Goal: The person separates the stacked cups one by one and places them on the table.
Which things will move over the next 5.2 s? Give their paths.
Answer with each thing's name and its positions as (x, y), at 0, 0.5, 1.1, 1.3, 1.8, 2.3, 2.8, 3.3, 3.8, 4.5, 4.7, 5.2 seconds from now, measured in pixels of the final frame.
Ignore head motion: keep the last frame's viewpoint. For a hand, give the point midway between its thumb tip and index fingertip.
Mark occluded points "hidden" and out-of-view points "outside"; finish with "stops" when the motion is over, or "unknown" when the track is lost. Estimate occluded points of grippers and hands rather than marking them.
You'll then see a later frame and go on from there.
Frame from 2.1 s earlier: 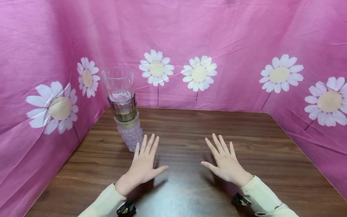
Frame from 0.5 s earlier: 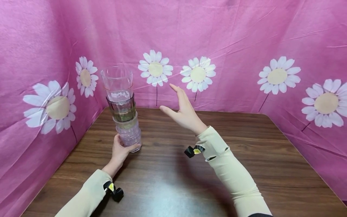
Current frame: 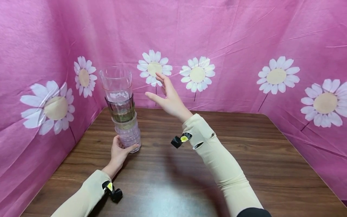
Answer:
clear plastic cup: (117, 84) (117, 84) (117, 83) (116, 83) (116, 81) (117, 72) (123, 63) (148, 67) (164, 87) (181, 103) (186, 104) (200, 109)
right hand: (154, 81) (134, 67) (123, 71) (119, 71) (119, 70) (122, 59) (132, 50) (155, 56) (169, 80) (185, 96) (191, 99) (206, 104)

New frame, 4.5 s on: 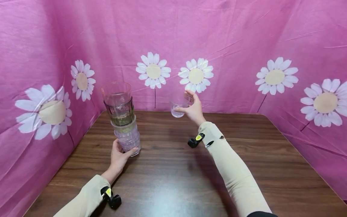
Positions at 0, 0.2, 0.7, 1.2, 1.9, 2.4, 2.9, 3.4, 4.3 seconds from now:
clear plastic cup: (179, 105) (185, 106) (200, 110) (214, 114) (234, 121) (248, 125) (255, 127) stops
right hand: (184, 98) (189, 101) (205, 106) (220, 111) (241, 117) (257, 121) (265, 124) (266, 125) (268, 120)

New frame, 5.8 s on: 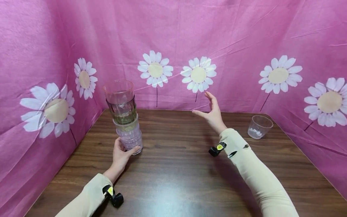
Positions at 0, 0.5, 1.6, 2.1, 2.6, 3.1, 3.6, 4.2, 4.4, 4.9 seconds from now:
pink translucent cup: (120, 99) (120, 99) (120, 99) (120, 99) (119, 99) (119, 99) (119, 99) (120, 92) (120, 86) (129, 78)
right hand: (205, 101) (190, 95) (148, 87) (130, 84) (125, 84) (123, 87) (123, 87) (126, 81) (128, 76) (140, 69)

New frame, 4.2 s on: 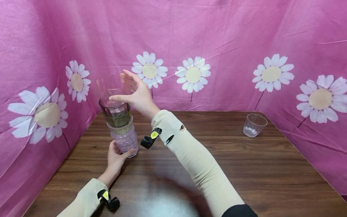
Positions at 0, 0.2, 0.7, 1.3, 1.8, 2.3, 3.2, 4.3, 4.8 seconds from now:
pink translucent cup: (113, 93) (114, 87) (123, 79) (152, 83) (167, 96) (174, 106) (189, 119) (214, 124) (221, 124)
right hand: (118, 83) (120, 78) (132, 70) (161, 76) (174, 89) (181, 101) (195, 115) (221, 120) (230, 121)

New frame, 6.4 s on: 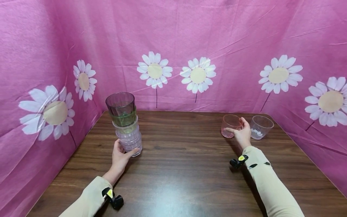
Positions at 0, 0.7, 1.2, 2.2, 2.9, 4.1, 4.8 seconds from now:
right hand: (239, 124) (240, 115) (229, 108) (196, 106) (170, 107) (133, 100) (126, 102)

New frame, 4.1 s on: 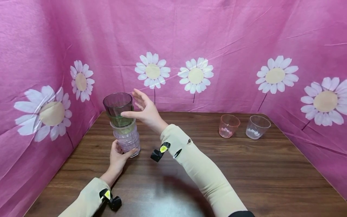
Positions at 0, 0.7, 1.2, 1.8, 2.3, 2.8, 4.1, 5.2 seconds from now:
dark gray translucent cup: (119, 109) (119, 109) (119, 110) (118, 110) (118, 107) (119, 102) (150, 96) (166, 116)
right hand: (131, 100) (124, 103) (123, 103) (122, 104) (123, 100) (125, 97) (157, 90) (173, 113)

